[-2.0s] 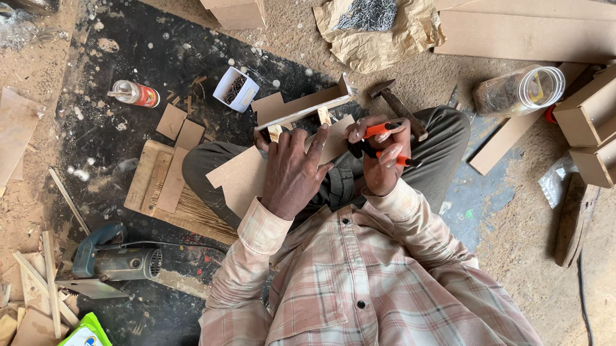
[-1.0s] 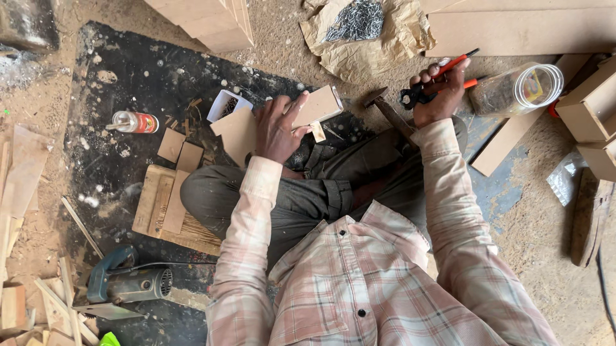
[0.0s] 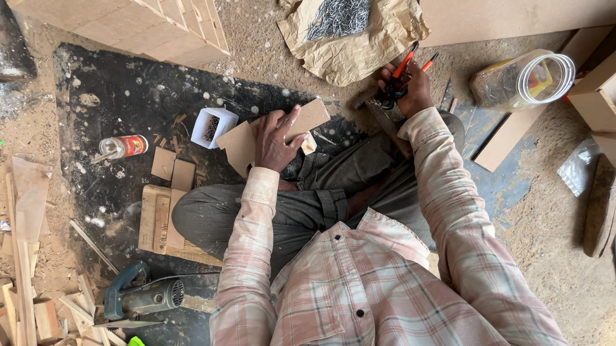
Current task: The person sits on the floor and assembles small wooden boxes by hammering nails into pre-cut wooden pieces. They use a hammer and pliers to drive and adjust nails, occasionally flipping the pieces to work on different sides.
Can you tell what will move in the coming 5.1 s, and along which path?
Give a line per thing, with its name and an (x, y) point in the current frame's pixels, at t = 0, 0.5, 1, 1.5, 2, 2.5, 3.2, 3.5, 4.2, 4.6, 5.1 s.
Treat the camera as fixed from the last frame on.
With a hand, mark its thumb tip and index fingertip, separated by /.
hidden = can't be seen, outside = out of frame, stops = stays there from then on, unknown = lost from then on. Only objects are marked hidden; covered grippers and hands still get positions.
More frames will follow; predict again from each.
orange-handled pliers: (400, 79) (405, 77) (407, 81) (409, 98) (402, 126) (408, 133) (432, 72) stops
wooden-handled hammer: (381, 117) (381, 117) (381, 117) (381, 117) (381, 117) (381, 117) (381, 117) (381, 117) (381, 117) (383, 126) (391, 100)
left hand: (305, 137)/(297, 107) (305, 138)/(298, 107) (307, 136)/(292, 105) (316, 128)/(303, 106) (344, 139)/(360, 129) (352, 156)/(365, 137) (316, 99)/(315, 89) (310, 55)/(307, 47) (306, 45)/(302, 37) (300, 39)/(304, 28) (293, 79)/(295, 78)
right hand: (413, 56)/(395, 57) (420, 61)/(410, 54) (422, 66)/(416, 52) (421, 83)/(416, 69) (421, 101)/(411, 94) (423, 108)/(424, 85) (438, 55)/(493, 37) (394, 87)/(425, 58) (357, 134)/(373, 88) (359, 131)/(376, 85) (384, 109)/(410, 68)

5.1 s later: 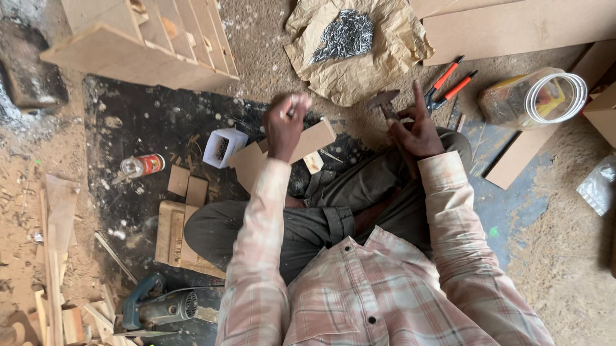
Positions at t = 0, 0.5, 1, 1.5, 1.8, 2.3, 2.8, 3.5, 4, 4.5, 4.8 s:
wooden-handled hammer: (395, 121) (345, 138) (342, 134) (337, 135) (336, 134) (336, 135) (326, 140) (328, 135) stops
notched flat wooden panel: (269, 155) (280, 147) (280, 148) (283, 146) (283, 145) (283, 144) (284, 145) (284, 145) (283, 145) (279, 148) (279, 150)
left hand: (301, 98)/(303, 97) (308, 154)/(300, 155) (310, 152)/(302, 154) (306, 151)/(301, 152) (307, 152)/(301, 151) (305, 150)/(301, 151) (304, 149)/(300, 153) (306, 151)/(300, 155) (307, 150)/(299, 154) (308, 143)/(311, 137) (316, 142)/(321, 133)
right hand: (392, 124)/(418, 83) (342, 133)/(369, 87) (341, 126)/(364, 88) (344, 124)/(367, 84) (344, 123)/(367, 84) (342, 124)/(366, 84) (336, 141)/(357, 87) (339, 143)/(353, 84) (336, 128)/(358, 80) (331, 129)/(357, 84) (332, 131)/(357, 85)

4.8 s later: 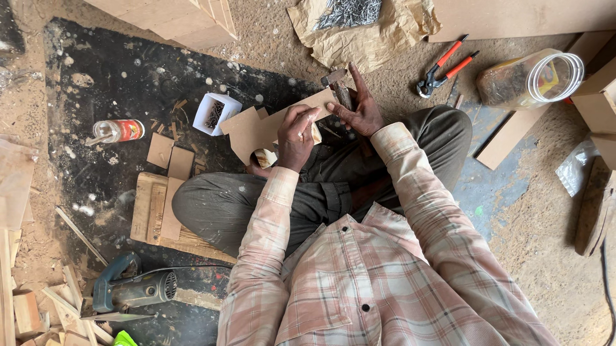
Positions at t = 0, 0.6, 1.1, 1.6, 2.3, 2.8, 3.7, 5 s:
wooden-handled hammer: (345, 99) (344, 101) (344, 101) (344, 100) (378, 116) (361, 122) (364, 117) (364, 117)
notched flat wooden panel: (272, 123) (272, 126) (272, 125) (273, 125) (282, 124) (286, 122) stops
left hand: (312, 117)/(318, 108) (312, 118)/(305, 106) (311, 118)/(306, 109) (316, 117)/(309, 109) (329, 114)/(323, 110) (334, 111)/(327, 104) (336, 112)/(329, 104) (328, 114)/(327, 91)
right hand: (329, 106)/(355, 62) (328, 109)/(354, 64) (329, 109)/(354, 65) (328, 107)/(355, 63) (376, 140)/(393, 116) (368, 136)/(372, 103) stops

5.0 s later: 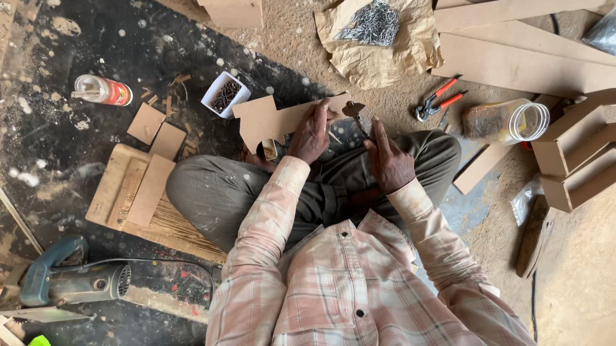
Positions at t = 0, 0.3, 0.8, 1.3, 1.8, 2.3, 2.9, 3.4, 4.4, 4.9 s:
wooden-handled hammer: (364, 129) (365, 131) (366, 129) (365, 111) (366, 93) (366, 96) (367, 95) (368, 96) (364, 129) (371, 95)
left hand: (324, 122)/(328, 100) (332, 118)/(334, 99) (329, 122)/(334, 103) (329, 121)/(334, 103) (337, 112)/(327, 69) (335, 112)/(343, 89) (336, 112)/(327, 84) (332, 125)/(330, 89) stops
right hand: (366, 144)/(377, 118) (367, 145)/(378, 120) (367, 145)/(378, 118) (361, 129)/(385, 103) (340, 112)/(363, 95) (340, 114)/(362, 97) (341, 113)/(361, 100) (343, 114)/(359, 106) (367, 146)/(373, 116) (349, 115)/(384, 85)

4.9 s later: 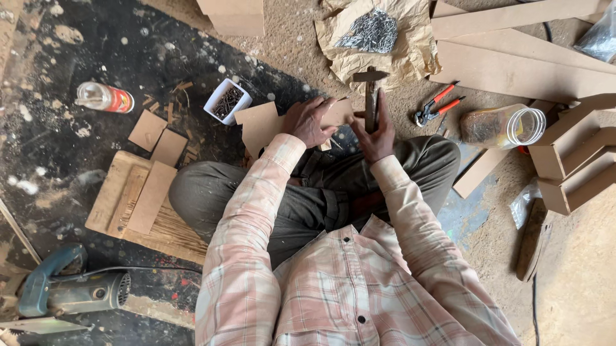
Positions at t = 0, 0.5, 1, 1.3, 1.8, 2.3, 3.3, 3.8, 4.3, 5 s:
wooden-handled hammer: (371, 101) (368, 103) (368, 103) (368, 103) (367, 104) (367, 102) (365, 99) (359, 110) (353, 123) (356, 120)
notched flat wooden panel: (287, 122) (292, 125) (290, 126) (291, 126) (289, 126) (290, 125) (291, 119) (293, 127) (306, 134) (298, 134)
left hand: (334, 130)/(333, 97) (329, 122)/(343, 93) (331, 122)/(340, 96) (332, 121)/(340, 102) (332, 120)/(336, 108) (325, 119)/(323, 97) (291, 140)/(290, 106) (325, 59)/(324, 56) (329, 52)/(331, 47) (331, 46)/(337, 44)
right hand: (349, 120)/(383, 91) (346, 120)/(378, 92) (345, 121)/(377, 93) (346, 122)/(376, 94) (345, 122)/(377, 94) (347, 120)/(377, 93) (344, 115)/(374, 88) (337, 126)/(368, 101) (331, 140)/(365, 114) (333, 136)/(366, 112)

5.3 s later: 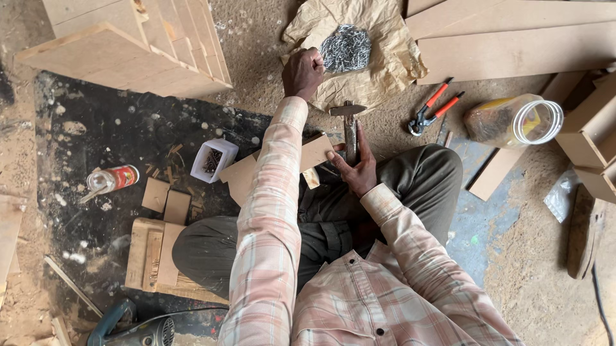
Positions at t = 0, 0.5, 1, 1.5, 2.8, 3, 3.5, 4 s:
wooden-handled hammer: (350, 134) (348, 132) (345, 129) (343, 129) (339, 131) (340, 130) (344, 130) (356, 158)
notched flat wooden panel: (301, 157) (268, 171) (266, 165) (264, 165) (261, 166) (261, 165) (265, 166) (273, 163)
left hand: (323, 59)/(322, 59) (314, 124)/(321, 120) (313, 149)/(315, 147) (313, 151)/(310, 142) (310, 152)/(301, 147) (309, 153)/(302, 148) (316, 155)/(310, 148) (327, 151)/(321, 146)
right hand: (329, 153)/(359, 120) (329, 153)/(357, 121) (331, 149)/(353, 118) (328, 149)/(350, 117) (324, 150)/(348, 120) (324, 150)/(347, 120) (330, 150)/(353, 119) (363, 179)/(365, 149)

